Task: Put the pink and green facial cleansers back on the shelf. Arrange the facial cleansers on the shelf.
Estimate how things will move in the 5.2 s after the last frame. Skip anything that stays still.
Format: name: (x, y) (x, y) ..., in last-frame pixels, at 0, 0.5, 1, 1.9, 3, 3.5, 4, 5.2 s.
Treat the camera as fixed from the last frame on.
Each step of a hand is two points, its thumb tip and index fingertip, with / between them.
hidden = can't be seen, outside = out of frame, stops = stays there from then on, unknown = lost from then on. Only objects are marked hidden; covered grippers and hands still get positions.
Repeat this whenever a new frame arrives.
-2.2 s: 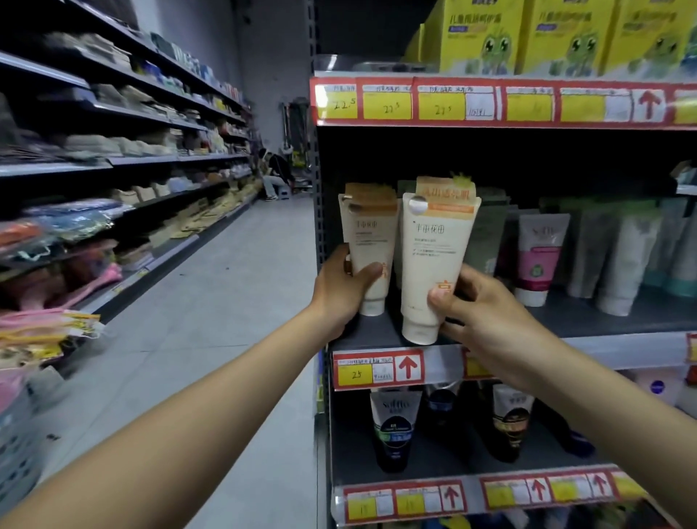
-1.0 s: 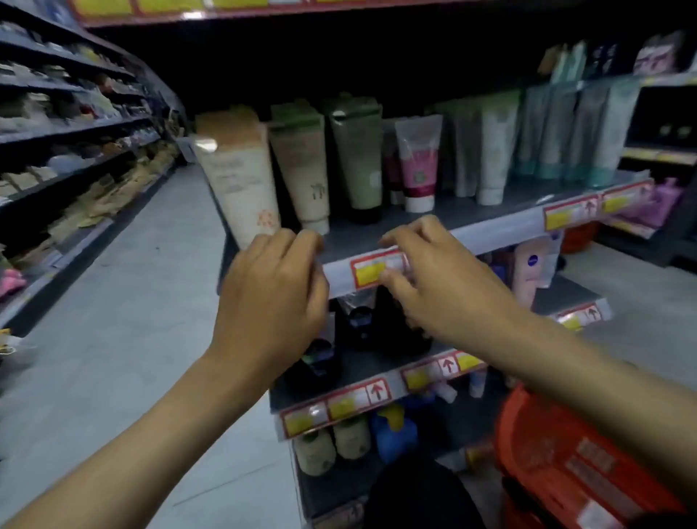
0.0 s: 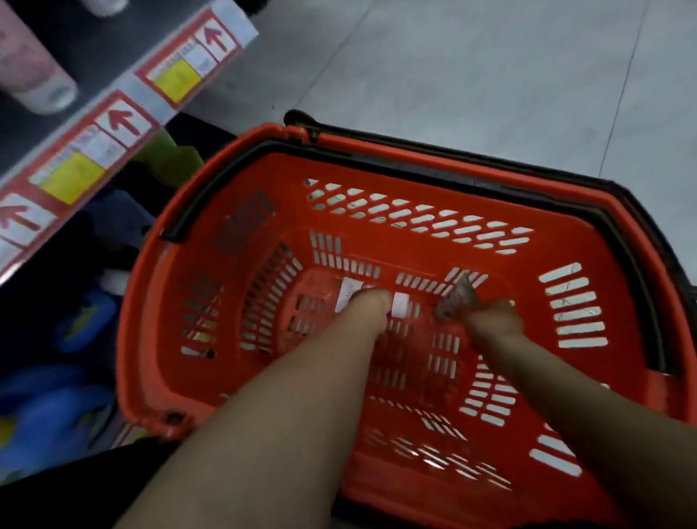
pink and white Softto cleanser tube: (372, 299) (362, 286) (352, 274) hidden hidden hidden hidden hidden
green and white cleanser tube with green cap: (457, 298) (445, 279) (432, 260) hidden hidden hidden hidden hidden

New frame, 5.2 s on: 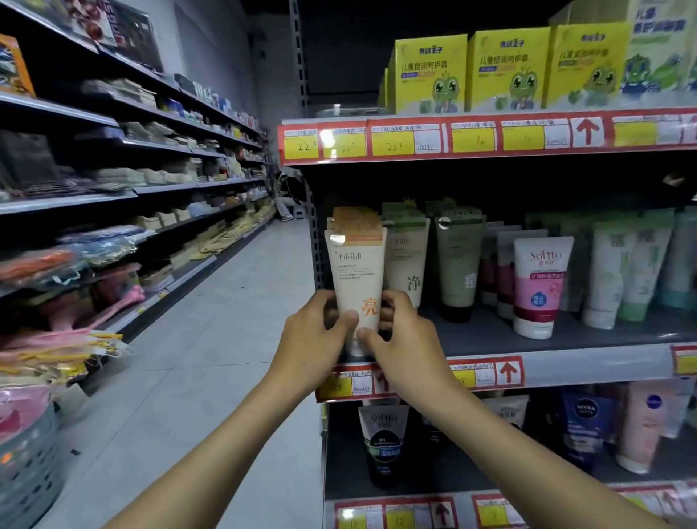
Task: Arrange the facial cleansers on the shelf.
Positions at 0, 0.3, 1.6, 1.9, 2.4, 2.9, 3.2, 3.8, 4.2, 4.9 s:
pink and white Softto cleanser tube: (539, 287) (539, 287) (539, 287) (539, 287) (539, 287) (540, 283) (542, 283) (553, 315) stops
silver and black cleanser tube with gold label: (506, 412) (506, 412) (506, 412) (506, 412) (506, 412) (506, 412) (506, 412) (506, 412) (513, 433) (557, 442)
left hand: (352, 306)/(345, 293) (357, 306)/(350, 295) (373, 460)/(374, 434) (404, 405)/(414, 402) (509, 338)/(513, 320) (521, 323)/(528, 302) (524, 327)/(524, 309) (473, 490)/(467, 447) (493, 483)/(484, 430) (531, 481)/(533, 446)
right hand: (360, 326)/(374, 292) (365, 328)/(378, 297) (405, 462)/(410, 438) (460, 390)/(465, 382) (551, 322)/(578, 297) (537, 323)/(551, 294) (538, 325)/(553, 299) (525, 478)/(525, 460) (508, 467)/(512, 433) (601, 458)/(606, 449)

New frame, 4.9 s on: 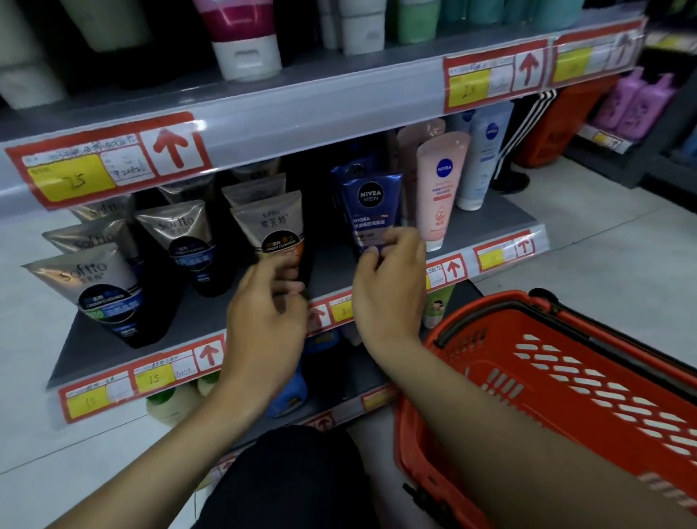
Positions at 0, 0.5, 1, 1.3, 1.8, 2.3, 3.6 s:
left hand: (291, 295)/(296, 255) (382, 258)/(368, 214) (397, 240)/(398, 222) (405, 246)/(411, 228) (420, 184)/(442, 166) outside outside
right hand: (374, 248)/(382, 236) (382, 257)/(391, 218) (435, 230)/(483, 208) (419, 240)/(450, 223) (468, 199)/(501, 191) outside outside

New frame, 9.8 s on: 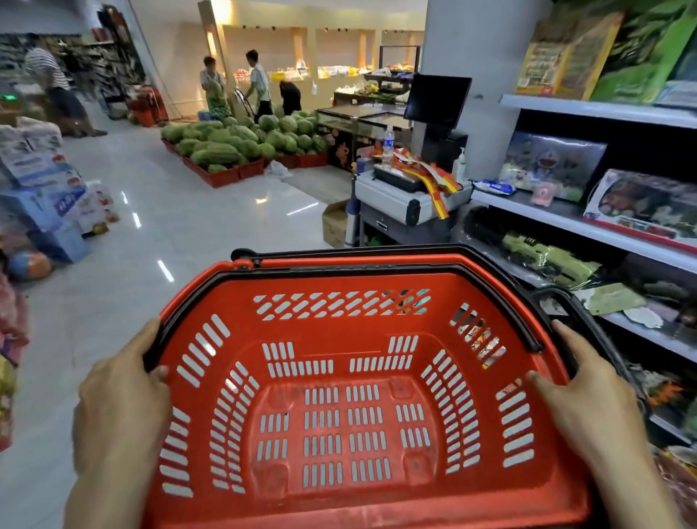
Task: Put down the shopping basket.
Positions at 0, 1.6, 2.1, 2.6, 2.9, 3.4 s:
red shopping basket: (343, 393) (301, 181) (293, 182) (291, 237) (294, 269) (296, 285)
right hand: (520, 370)/(554, 320) (358, 163)/(370, 148) (341, 177)/(349, 173) (331, 230)/(338, 227) (330, 263)/(337, 259) (329, 279)/(337, 277)

